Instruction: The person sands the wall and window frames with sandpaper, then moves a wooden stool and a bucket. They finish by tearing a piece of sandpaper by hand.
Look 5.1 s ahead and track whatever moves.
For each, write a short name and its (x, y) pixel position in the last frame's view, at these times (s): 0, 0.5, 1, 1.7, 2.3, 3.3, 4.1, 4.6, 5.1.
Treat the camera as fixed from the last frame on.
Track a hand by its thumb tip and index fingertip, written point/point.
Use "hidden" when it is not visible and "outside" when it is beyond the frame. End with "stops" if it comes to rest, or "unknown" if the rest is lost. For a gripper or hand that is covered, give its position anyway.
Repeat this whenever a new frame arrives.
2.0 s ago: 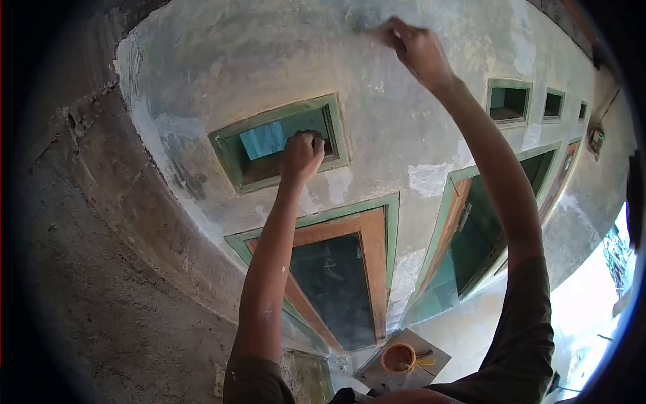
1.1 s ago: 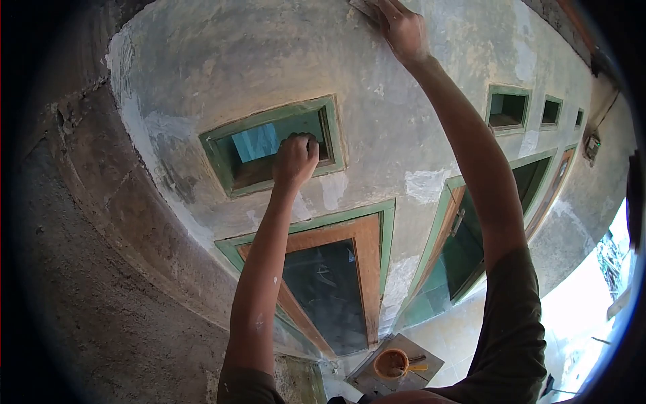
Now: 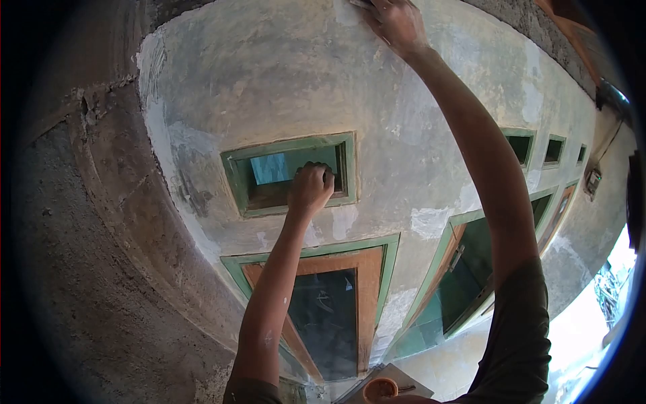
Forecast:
folded piece of brown sandpaper: (365, 6) (375, 10) (372, 23) (373, 11) (366, 25) (353, 19) (374, 16) (378, 6) (363, 88)
left hand: (327, 172)/(324, 174) (328, 170)/(325, 173) (330, 173)/(325, 174) (331, 167)/(325, 171) (330, 170)/(323, 175) (330, 177)/(322, 180) (329, 175)/(322, 175) (328, 171)/(323, 169) (327, 177)/(337, 181)
right hand: (363, 11)/outside (368, 24)/(362, 6) (365, 28)/(363, 9) (357, 22)/(364, 8) (355, 32)/(357, 5) (340, 4)/outside (341, 36)/(356, 10) (337, 23)/outside (358, 119)/(345, 95)

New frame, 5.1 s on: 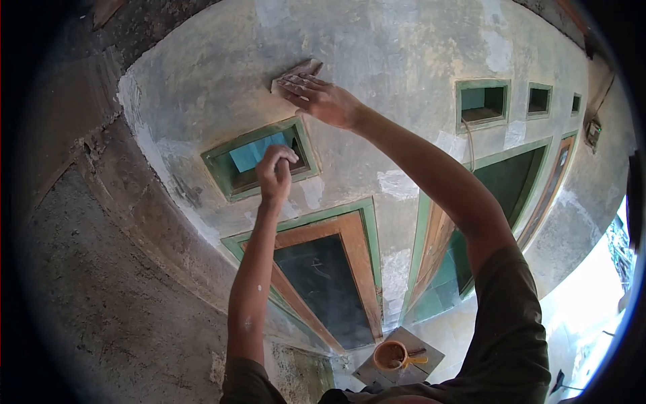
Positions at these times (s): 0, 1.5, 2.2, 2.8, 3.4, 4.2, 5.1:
folded piece of brown sandpaper: (296, 77) (261, 29) (248, 21) (248, 17) (247, 16) stops
left hand: (282, 158)/(289, 160) (252, 45)/(256, 30) (255, 36)/(256, 27) (256, 30)/(259, 18) (251, 34)/(258, 19) (245, 33)/(252, 16) (242, 35)/(252, 15)
right hand: (298, 104)/(279, 88) (408, 26)/(408, 14) outside outside outside outside outside

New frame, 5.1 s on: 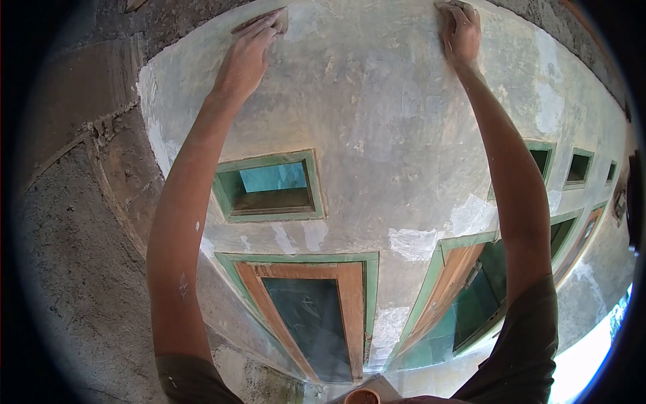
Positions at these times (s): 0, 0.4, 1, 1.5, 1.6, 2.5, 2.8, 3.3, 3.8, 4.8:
folded piece of brown sandpaper: (268, 21) (267, 22) (237, 24) (240, 28) (264, 51) (254, 29) (257, 35) (257, 34) (258, 35) (264, 32)
left hand: (263, 46)/(276, 25) (262, 46)/(275, 25) (249, 40)/(256, 21) (251, 36)/(252, 12) (267, 68)/(281, 45) (255, 49)/(269, 25) (257, 63)/(271, 39) (258, 56)/(268, 44) (265, 59)/(267, 27) (285, 51)/(274, 22)
right hand: (444, 10)/(443, 8) (442, 12)/(443, 11) (442, 11)/(443, 11) (429, 6)/outside (426, 7)/outside (435, 9)/(441, 2) (433, 12)/(440, 10) (384, 57)/(376, 36) (400, 53)/(367, 47) (437, 26)/(437, 24)

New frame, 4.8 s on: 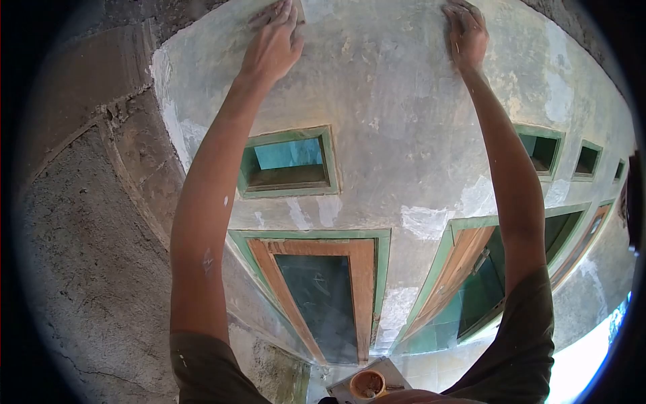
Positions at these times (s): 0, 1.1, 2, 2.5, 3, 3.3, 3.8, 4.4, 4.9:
folded piece of brown sandpaper: (281, 13) (284, 27) (239, 34) (337, 20) (352, 35) (296, 23) (341, 22) (334, 39) (364, 72)
left hand: (302, 32)/(291, 4) (335, 51)/(308, 26) (277, 33)/(254, 23) (375, 53)/(358, 22) (383, 69)/(367, 30) (338, 41)/(304, 10) (388, 51)/(359, 10) (378, 65)/(355, 25) (395, 108)/(383, 72)
right hand: (449, 12)/(449, 10) (450, 13)/outside (452, 11)/outside (456, 10)/outside stops

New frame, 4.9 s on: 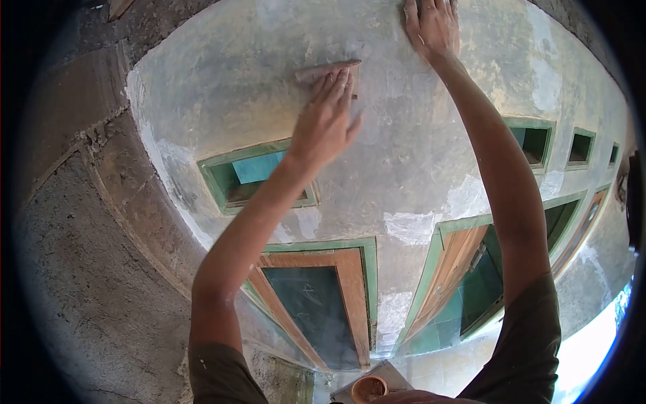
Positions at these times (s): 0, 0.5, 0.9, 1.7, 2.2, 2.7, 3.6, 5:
folded piece of brown sandpaper: (329, 77) (339, 63) (215, 54) (309, 49) (375, 201) (400, 303) (385, 230) (401, 92)
left hand: (366, 112)/(349, 74) (380, 95)/(365, 62) (262, 47)/(233, 38) (335, 67)/(326, 42) (358, 174)/(370, 172) (394, 301)/(393, 287) (323, 220)/(310, 206) (294, 180)/(296, 177)
right hand: (411, 0)/outside (411, 0)/outside outside outside (439, 139)/(404, 122) (395, 305)/(401, 300) (380, 237)/(387, 218) (410, 108)/(404, 85)

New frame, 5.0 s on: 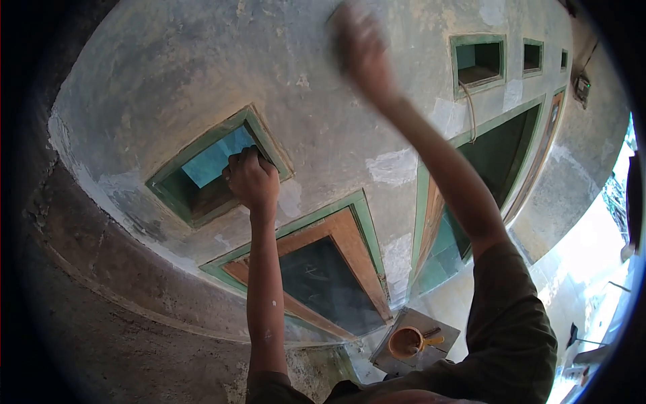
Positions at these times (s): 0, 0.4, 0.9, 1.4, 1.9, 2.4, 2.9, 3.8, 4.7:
folded piece of brown sandpaper: (348, 30) (305, 70) (317, 50) (320, 54) (333, 83) (376, 150) (482, 221) (461, 165) (434, 117)
left hand: (257, 159)/(257, 156) (259, 158)/(259, 157) (260, 157)/(259, 156) (260, 159)/(260, 158) (261, 153)/(258, 154) (254, 159)/(252, 153) (339, 65)/(318, 27) (360, 47)/(363, 12) (371, 46)/(388, 18)
right hand: (361, 45)/(350, 21) (359, 29)/(338, 10) (316, 68)/(306, 32) (320, 71)/(307, 37) (344, 97)/(318, 73) (389, 163)/(368, 141) (487, 234)/(488, 208) (461, 180)/(459, 157) (436, 132)/(428, 117)

